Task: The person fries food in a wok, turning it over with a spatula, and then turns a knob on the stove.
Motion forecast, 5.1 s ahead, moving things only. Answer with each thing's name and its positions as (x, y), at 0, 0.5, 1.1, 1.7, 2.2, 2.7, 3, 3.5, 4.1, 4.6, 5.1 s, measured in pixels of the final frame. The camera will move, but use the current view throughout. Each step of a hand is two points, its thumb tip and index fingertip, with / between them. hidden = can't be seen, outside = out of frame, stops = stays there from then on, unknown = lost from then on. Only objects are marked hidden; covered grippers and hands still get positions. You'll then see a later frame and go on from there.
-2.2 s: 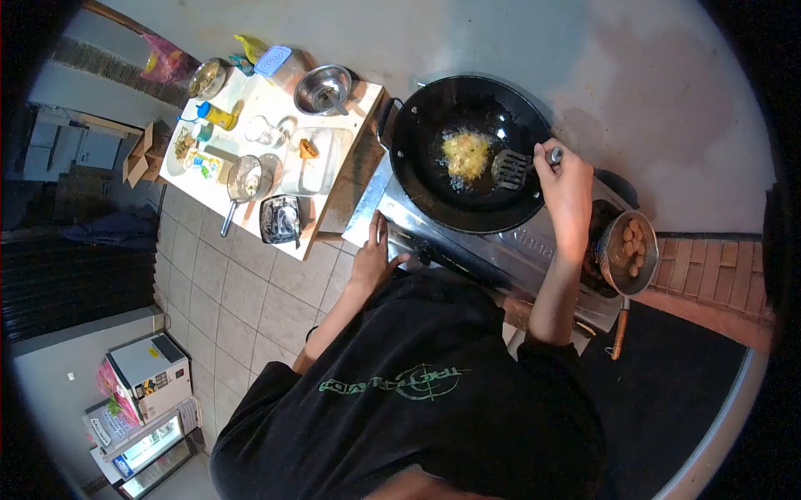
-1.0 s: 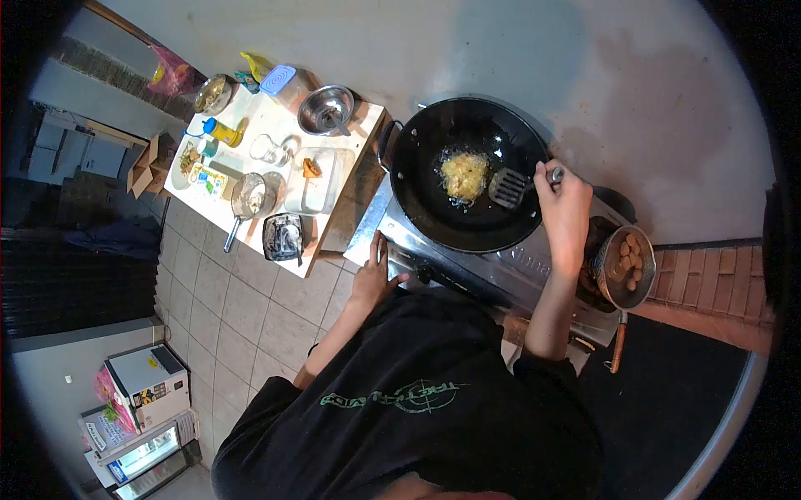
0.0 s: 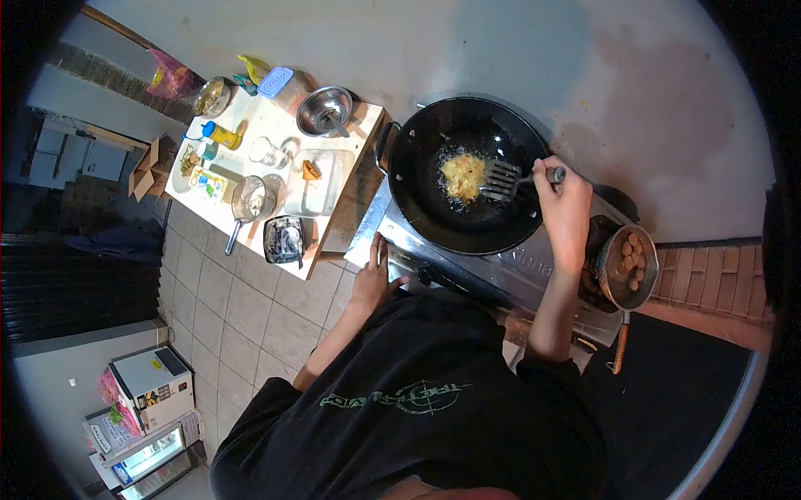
slotted metal spatula: (516, 180) (512, 197) (512, 198) (513, 188) (507, 197) (510, 204) (513, 210) (498, 218) (508, 213) (511, 207) (526, 197)
left hand: (408, 280)/(380, 240) (407, 281)/(380, 240) (406, 281)/(379, 242) (407, 281)/(380, 240) (406, 281)/(380, 240) (373, 451)/(411, 442) (388, 489)/outside outside (489, 495)/(501, 472) (477, 488)/(467, 473) (401, 246)/(396, 238)
right hand: (541, 163)/(551, 178) (535, 173)/(545, 188) (535, 185)/(539, 191) (536, 176)/(540, 181) (533, 181)/(541, 191) (535, 194)/(539, 201) (533, 199)/(538, 204) (519, 213)/(524, 212) (523, 215)/(527, 215) (522, 208)/(527, 212) (539, 179)/(541, 201)

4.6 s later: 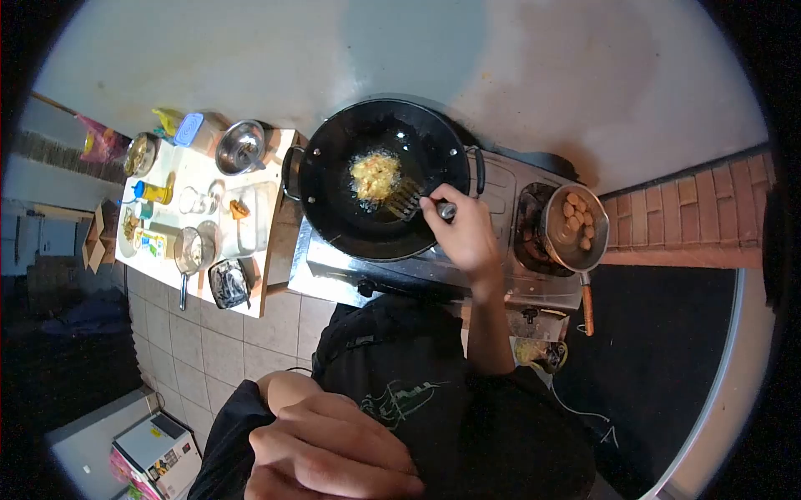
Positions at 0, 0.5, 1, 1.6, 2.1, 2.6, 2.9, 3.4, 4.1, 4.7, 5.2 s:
slotted metal spatula: (417, 204) (430, 190) (425, 182) (420, 187) (414, 195) (420, 198) (420, 198) (417, 189) (415, 191) stops
left hand: outside (314, 271)/(308, 264) (331, 286)/(316, 265) (337, 291)/(314, 263) (337, 295)/(313, 266) stops
right hand: (428, 202)/(437, 204) (438, 167)/(448, 189) (428, 147)/(445, 172) (428, 145)/(441, 167) (424, 150)/(433, 179) (429, 152)/(441, 180) (428, 152)/(442, 176) (428, 150)/(442, 173) (429, 144)/(438, 169) stops

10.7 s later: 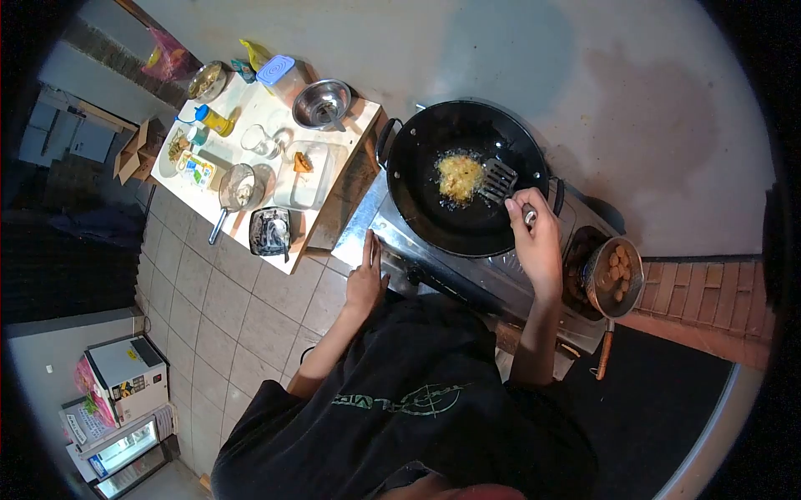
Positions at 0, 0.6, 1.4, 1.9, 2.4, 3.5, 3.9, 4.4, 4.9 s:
slotted metal spatula: (506, 190) (499, 175) (504, 181) (503, 182) (514, 184) (510, 189) stops
right hand: (510, 202)/(519, 208) (502, 195)/(511, 198) (504, 200)/(511, 206) (512, 197)/(518, 203) (524, 187)/(527, 196) (528, 166)/(536, 187) (535, 169)/(540, 190) stops

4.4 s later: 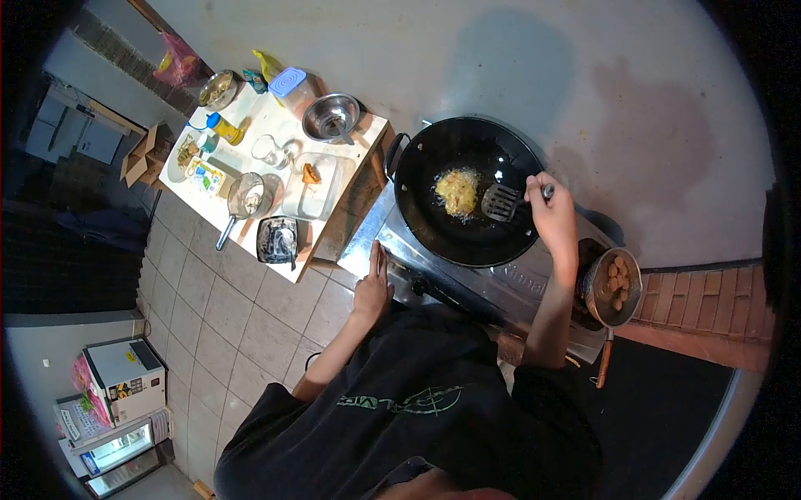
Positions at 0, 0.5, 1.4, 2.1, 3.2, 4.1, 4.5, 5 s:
slotted metal spatula: (513, 201) (510, 201) (506, 204) (508, 203) (514, 206) (499, 162) (506, 200) (507, 184)
right hand: (533, 177)/(540, 198) (534, 179)/(540, 199) (530, 181)/(531, 204) (537, 181)/(539, 202) (535, 177)/(539, 198) (504, 170)/(514, 174) (514, 205)/(524, 208) (513, 183)/(524, 187)

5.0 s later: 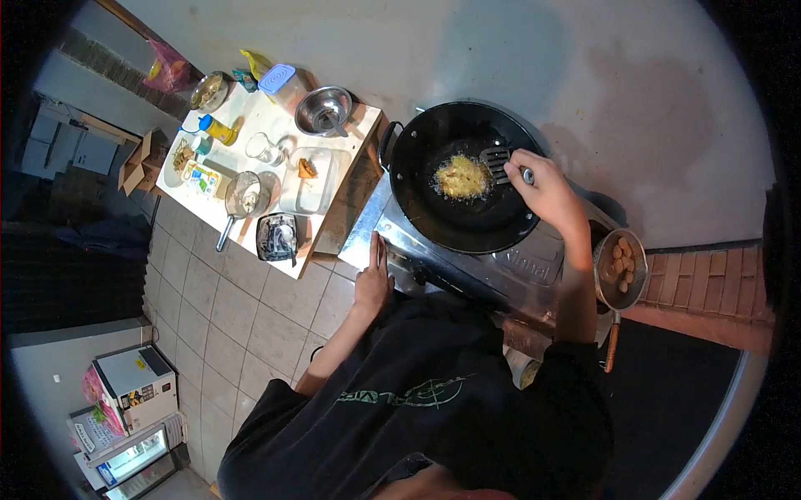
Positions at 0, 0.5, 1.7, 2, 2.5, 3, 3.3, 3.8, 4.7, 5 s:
slotted metal spatula: (503, 167) (520, 182) (510, 169) (517, 169) (518, 171) (523, 184) (510, 179) (508, 177) (505, 179) (505, 170)
left hand: (393, 279)/(379, 240) (393, 279)/(380, 240) (392, 279)/(379, 240) (391, 281)/(377, 241) (393, 279)/(379, 241) (378, 247)/(367, 231) (376, 236)/(366, 238) (375, 231)/(364, 233) stops
right hand: (509, 166)/(521, 169) (524, 157)/(538, 171) (527, 135)/(537, 158) (529, 138)/(539, 160) (529, 142)/(539, 162) (538, 153)/(547, 176) (529, 145)/(534, 171) (532, 143)/(536, 171) (531, 144)/(533, 175) (529, 140)/(532, 164)

